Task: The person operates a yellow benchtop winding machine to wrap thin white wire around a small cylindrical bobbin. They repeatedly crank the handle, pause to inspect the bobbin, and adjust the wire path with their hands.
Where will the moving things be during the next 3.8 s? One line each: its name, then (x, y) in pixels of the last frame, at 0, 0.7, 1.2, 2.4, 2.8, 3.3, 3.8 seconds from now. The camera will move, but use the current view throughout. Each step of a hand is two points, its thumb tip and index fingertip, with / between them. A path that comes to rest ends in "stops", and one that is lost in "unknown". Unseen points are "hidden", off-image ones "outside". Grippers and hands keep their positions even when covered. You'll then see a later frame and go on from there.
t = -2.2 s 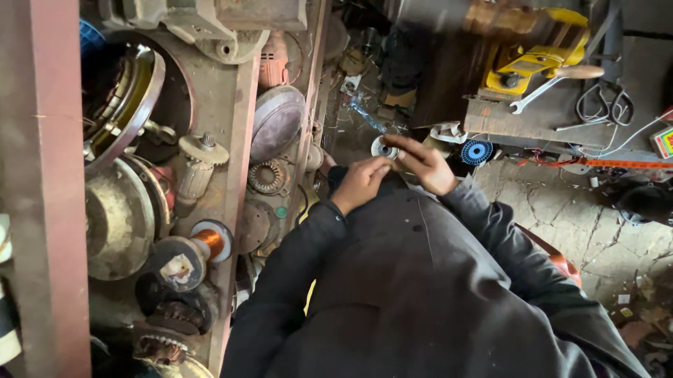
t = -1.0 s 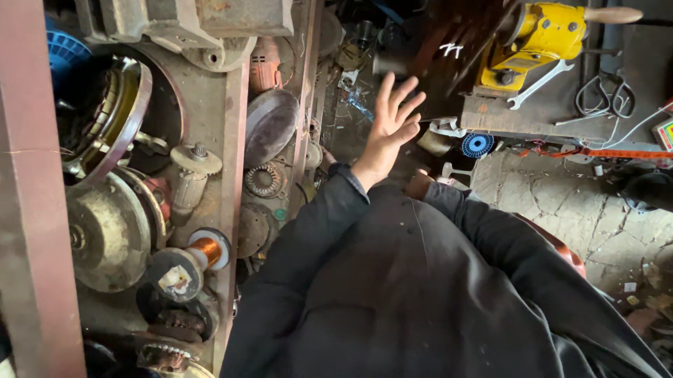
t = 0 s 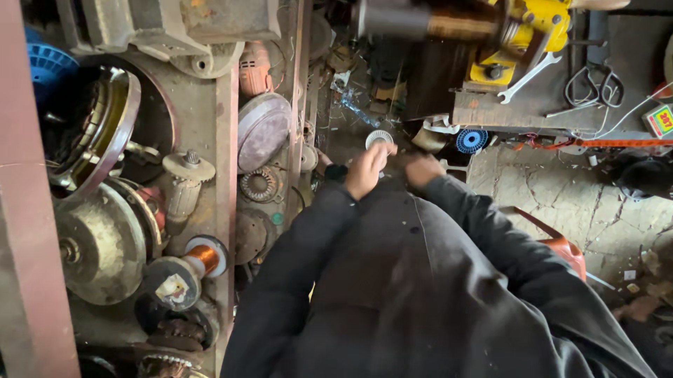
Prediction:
left hand: (384, 153)/(393, 150) (377, 151)/(382, 125) (395, 144)/(406, 147) (380, 145)/(387, 132) (388, 169)/(395, 172) (391, 161)/(403, 165) (388, 152)/(403, 155)
right hand: (406, 172)/(401, 159) (399, 162)/(389, 150) (404, 162)/(395, 150) (393, 169)/(381, 162) (399, 160)/(387, 141) (394, 171)/(385, 156) (393, 183)/(382, 178)

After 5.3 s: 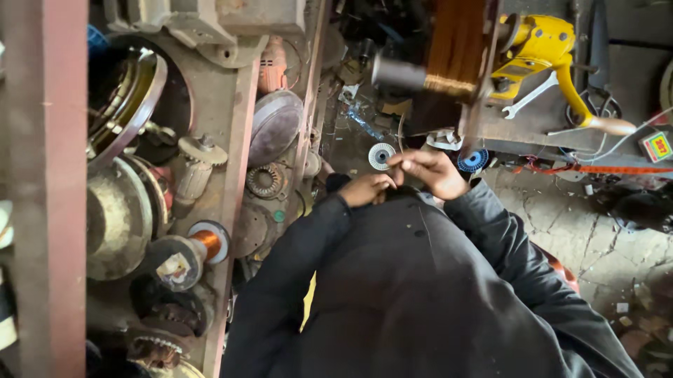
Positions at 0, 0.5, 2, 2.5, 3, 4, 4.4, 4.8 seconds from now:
winding frame with copper wire coils: (457, 47) (457, 47) (457, 47) (457, 65) (445, 52) (450, 57) (453, 64) (452, 57)
white string: (629, 136) (629, 136) (629, 136) (629, 136) (629, 136) (647, 158) (610, 173) (672, 148)
left hand: (388, 185)/(397, 183) (391, 176)/(398, 173) (360, 81)/(368, 36) (363, 91)/(372, 80) (395, 56)/(394, 47) (436, 55)/(436, 35) (433, 49)/(438, 37) (430, 48)/(438, 38)
right hand: (404, 171)/(391, 165) (407, 174)/(392, 163) (443, 178)/(448, 152) (522, 152)/(521, 143) (629, 121)/(657, 118) (656, 123)/(660, 128) (663, 112)/(657, 110) (645, 137)/(652, 136)

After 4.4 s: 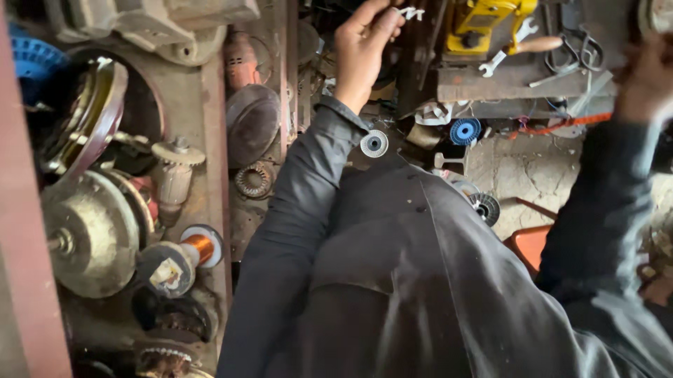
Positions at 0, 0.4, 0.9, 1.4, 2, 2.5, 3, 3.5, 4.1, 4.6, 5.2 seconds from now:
winding frame with copper wire coils: (415, 23) (414, 16) (415, 4) (421, 11) (396, 0) outside outside (397, 2) outside outside outside
white string: (584, 97) (632, 42) (570, 46) (430, 54) outside (456, 16) (362, 45) (365, 60) (480, 73) (453, 52) (353, 41)
left hand: (393, 12)/outside (390, 11)/outside (390, 11)/(394, 0) (398, 13)/(407, 5) outside outside (355, 2)/outside (368, 27)/outside (367, 43)/outside (390, 64)/(378, 12) (364, 41)/(371, 27)
right hand: (645, 40)/(639, 39) (628, 67)/(636, 65) (612, 117)/(627, 117) (537, 46)/(557, 45) (400, 16)/outside (394, 47)/(364, 3) (425, 114)/(402, 113) (464, 124)/(449, 130) (397, 29)/(402, 20) (406, 23)/outside (406, 55)/(406, 45)

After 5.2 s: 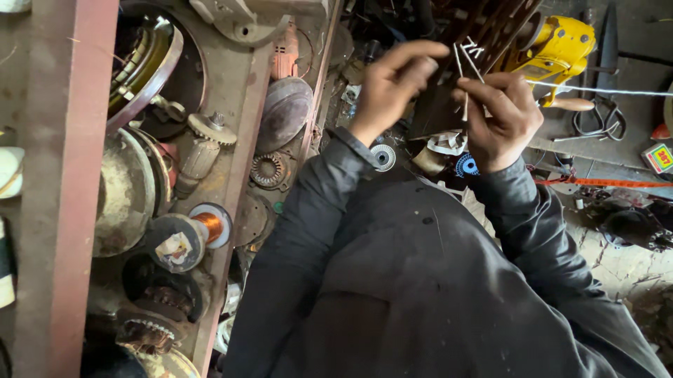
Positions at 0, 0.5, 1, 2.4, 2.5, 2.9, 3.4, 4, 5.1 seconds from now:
white string: (463, 73) (461, 69) (442, 79) (426, 57) (432, 62) (497, 111) (458, 48) (461, 56) (473, 41)
left hand: (423, 65)/(432, 54) (459, 76)/(467, 69) (427, 81)/(429, 79) (393, 73)/(380, 76) (405, 100)/(396, 104) (442, 84)/(451, 60) (441, 68)/(441, 62) (438, 60)/(441, 50) (420, 50)/(414, 53)
right hand: (462, 89)/(466, 80) (466, 90)/(470, 85) (454, 102)/(465, 92) (471, 77)/(461, 65) (456, 90)/(446, 78) (461, 98)/(457, 69) (457, 63)/(457, 64) (461, 96)/(456, 77) (502, 75)/(506, 67)

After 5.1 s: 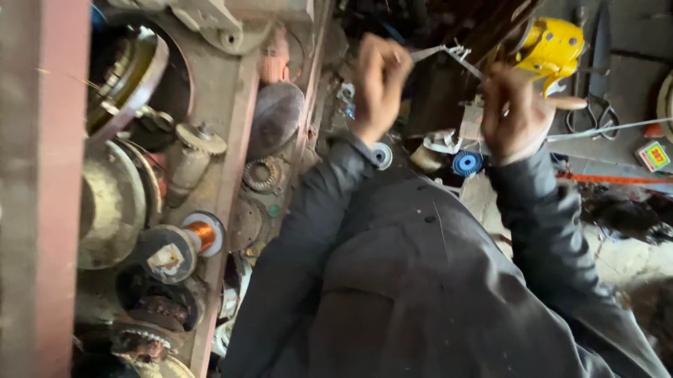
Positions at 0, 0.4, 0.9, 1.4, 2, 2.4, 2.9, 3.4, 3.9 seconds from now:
winding frame with copper wire coils: (478, 29) (478, 29) (478, 29) (478, 29) (478, 29) (478, 29) (478, 29) (478, 29) (458, 70)
white string: (454, 57) (448, 121) (454, 116) (428, 109) (422, 106) (408, 108) (613, 153) (601, 156) (601, 156)
large black scissors: (597, 94) (597, 94) (621, 83) (465, 157) (451, 149) (424, 104) (566, 195) (628, 195) (627, 130)
left hand: (410, 59)/(404, 62) (414, 58)/(408, 46) (422, 54)/(419, 49) (413, 53)/(420, 53) (416, 52)/(422, 46) (399, 79)/(401, 79) (499, 201)/(510, 198) (498, 232)/(515, 219) (419, 81)/(408, 53)
right hand: (490, 83)/(494, 76) (496, 160)/(492, 148) (610, 117)/(635, 100) (481, 198)/(449, 175) (472, 168)/(437, 161) (419, 118)/(414, 113) (511, 193)/(543, 176) (580, 184)/(625, 174) (611, 154)/(639, 132)

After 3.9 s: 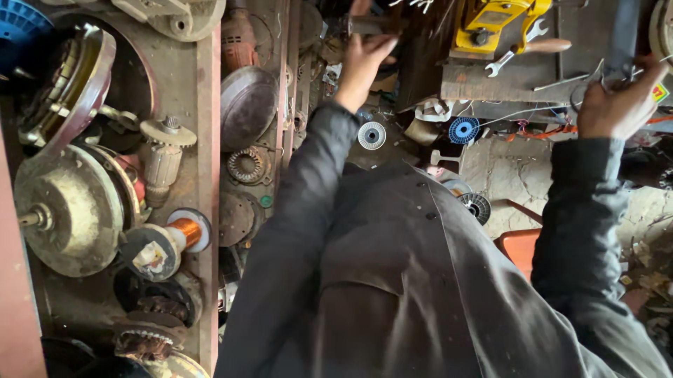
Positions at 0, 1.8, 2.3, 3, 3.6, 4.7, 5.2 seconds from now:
winding frame with copper wire coils: (419, 16) outside (421, 7) outside outside outside outside
large black scissors: (618, 63) (558, 3) stops
left hand: (394, 41)/(378, 13) outside (374, 69)/(368, 52) (393, 22)/outside (398, 29)/outside (418, 34)/(408, 3) (434, 35)/(419, 2)
right hand: (607, 94)/(635, 66) (423, 88)/(412, 49) (377, 159)/(344, 144) (428, 51)/(502, 12) (401, 47)/(469, 15) unknown

